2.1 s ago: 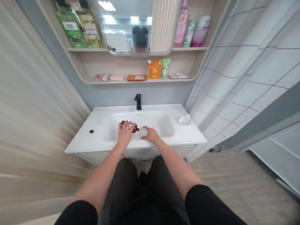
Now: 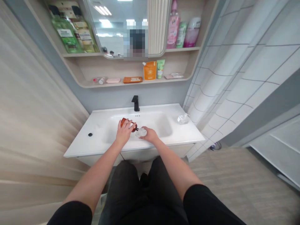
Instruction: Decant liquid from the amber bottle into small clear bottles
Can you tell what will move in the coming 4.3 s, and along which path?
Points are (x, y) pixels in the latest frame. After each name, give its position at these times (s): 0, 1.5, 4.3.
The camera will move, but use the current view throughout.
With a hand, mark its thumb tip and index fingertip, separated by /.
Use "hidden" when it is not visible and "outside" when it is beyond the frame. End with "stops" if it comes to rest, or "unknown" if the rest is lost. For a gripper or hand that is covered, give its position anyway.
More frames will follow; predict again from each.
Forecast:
amber bottle: (129, 125) (129, 124) (78, 138)

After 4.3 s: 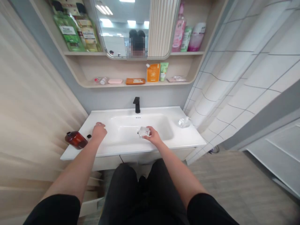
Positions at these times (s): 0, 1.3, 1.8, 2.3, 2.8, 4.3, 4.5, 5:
small clear bottle: (144, 132) (144, 135) (144, 136) (144, 135) (144, 136) (144, 136) (143, 135) (165, 128)
white pump top: hidden (141, 130) (141, 132) (142, 131) (142, 132) (140, 132) (141, 132) (162, 125)
right hand: (143, 137)/(146, 129) (142, 140)/(143, 130) (142, 140)/(143, 130) (142, 140)/(143, 131) (142, 141)/(143, 132) (142, 142)/(143, 132) (142, 140)/(144, 131) (161, 132)/(168, 127)

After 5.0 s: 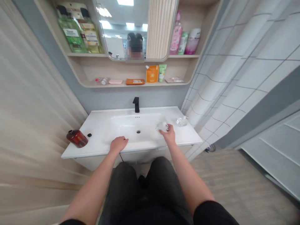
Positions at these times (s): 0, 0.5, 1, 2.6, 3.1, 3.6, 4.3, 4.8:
amber bottle: (77, 138) (77, 138) (77, 138) (77, 138) (77, 138) (102, 136) (132, 134) (139, 133)
small clear bottle: (163, 127) (186, 127) (188, 126) (185, 126) stops
black bottle cap: (90, 135) (90, 135) (90, 135) hidden (64, 127) (89, 129) (122, 131) (129, 130)
white pump top: (160, 124) (185, 121) (188, 121) stops
left hand: (127, 139)/(125, 142) (126, 140)/(125, 142) (126, 140)/(125, 142) (101, 130)/(101, 129) (66, 126)/(63, 125) unknown
right hand: (159, 130)/(166, 126) (183, 130)/(193, 128) (184, 128)/(194, 127) (144, 138)/(146, 138) (144, 138)/(146, 138) (145, 137)/(146, 138) (143, 142)/(143, 130) (140, 139)/(142, 130)

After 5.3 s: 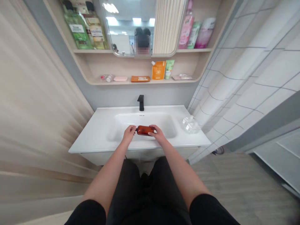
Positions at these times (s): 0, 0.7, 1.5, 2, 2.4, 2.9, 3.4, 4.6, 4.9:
amber bottle: (145, 131) (146, 130) (145, 130) (171, 126) (184, 128) (199, 130) (198, 128) (145, 131) (145, 132)
black bottle cap: (135, 130) (136, 130) (136, 130) (173, 116) (187, 120) (204, 124) (204, 122) (138, 128) (139, 130)
right hand: (149, 133)/(150, 127) (151, 131)/(151, 126) (149, 132)/(149, 126) (172, 131)/(172, 127) unknown

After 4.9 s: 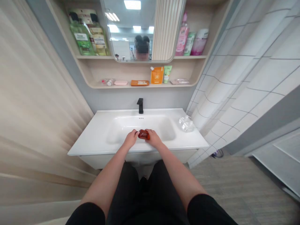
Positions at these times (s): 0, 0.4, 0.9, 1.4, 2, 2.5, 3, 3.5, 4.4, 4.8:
amber bottle: (144, 134) (143, 135) (144, 134) (144, 134) (145, 133) (145, 133) (145, 133) (142, 134) (107, 133) (89, 133)
black bottle cap: (138, 133) (137, 133) (136, 133) (126, 130) (96, 130) (96, 129) stops
left hand: (140, 132)/(138, 135) (138, 131)/(136, 135) (139, 133)/(138, 133) (128, 128)/(127, 129) (98, 132)/(95, 131) (98, 130)/(95, 131) (101, 133)/(99, 132) (143, 139)/(140, 130) unknown
right hand: (147, 141)/(144, 130) (148, 141)/(144, 130) (148, 140)/(144, 130) (147, 141)/(146, 131) (146, 140)/(147, 131) (146, 140)/(147, 131) (146, 140)/(147, 131) (142, 142)/(143, 130) (147, 135)/(147, 132) (150, 134)/(149, 133)

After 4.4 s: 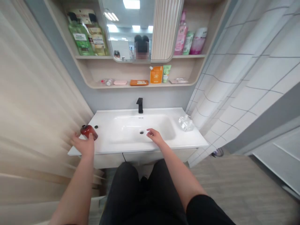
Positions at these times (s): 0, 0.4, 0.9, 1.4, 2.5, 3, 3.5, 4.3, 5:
amber bottle: (107, 133) (90, 133) stops
small clear bottle: (187, 126) (187, 126) (190, 125) hidden (141, 135) stops
white pump top: (190, 122) (190, 122) (190, 120) hidden (137, 132) (140, 132) (140, 132) (139, 132) (131, 124)
right hand: (147, 134)/(147, 132) (150, 133)/(149, 132) (185, 127)/(197, 125) unknown

